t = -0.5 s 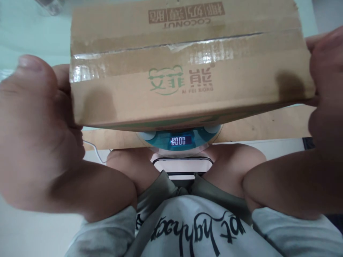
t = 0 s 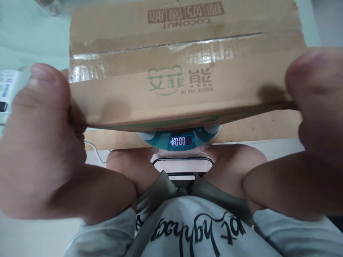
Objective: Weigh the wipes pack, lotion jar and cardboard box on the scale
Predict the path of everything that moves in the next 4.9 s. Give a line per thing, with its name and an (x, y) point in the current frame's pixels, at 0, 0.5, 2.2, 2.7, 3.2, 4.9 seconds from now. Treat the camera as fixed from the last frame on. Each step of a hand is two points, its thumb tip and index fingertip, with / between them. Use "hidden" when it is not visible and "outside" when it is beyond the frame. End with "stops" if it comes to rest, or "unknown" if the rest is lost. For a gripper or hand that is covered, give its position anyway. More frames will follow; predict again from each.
brown coconut cardboard box: hidden (167, 26) (173, 47) stops
pink wipes pack with white lid: hidden (231, 87) (231, 87) (198, 99) (180, 105) hidden

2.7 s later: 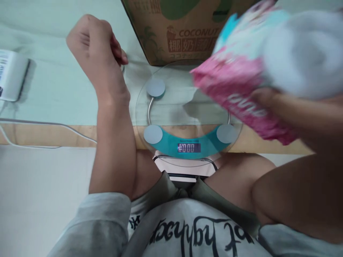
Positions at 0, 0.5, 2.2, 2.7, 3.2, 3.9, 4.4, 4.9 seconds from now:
pink wipes pack with white lid: (217, 103) (192, 107) hidden (293, 73) stops
cream Dove lotion jar: (83, 50) (83, 50) (83, 50) (83, 50) (160, 82) (197, 106) stops
left hand: (96, 26)/(106, 47) (121, 60)/(112, 77) (74, 61)/(50, 44) unknown

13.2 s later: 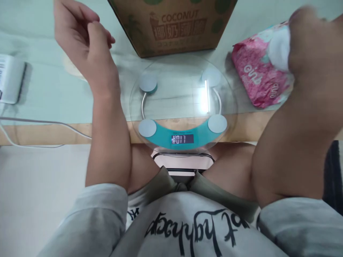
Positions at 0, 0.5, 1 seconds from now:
pink wipes pack with white lid: (269, 64) (269, 64) (202, 67)
left hand: (89, 33)/(92, 22) (113, 35)/(117, 33) (107, 40)/(111, 35)

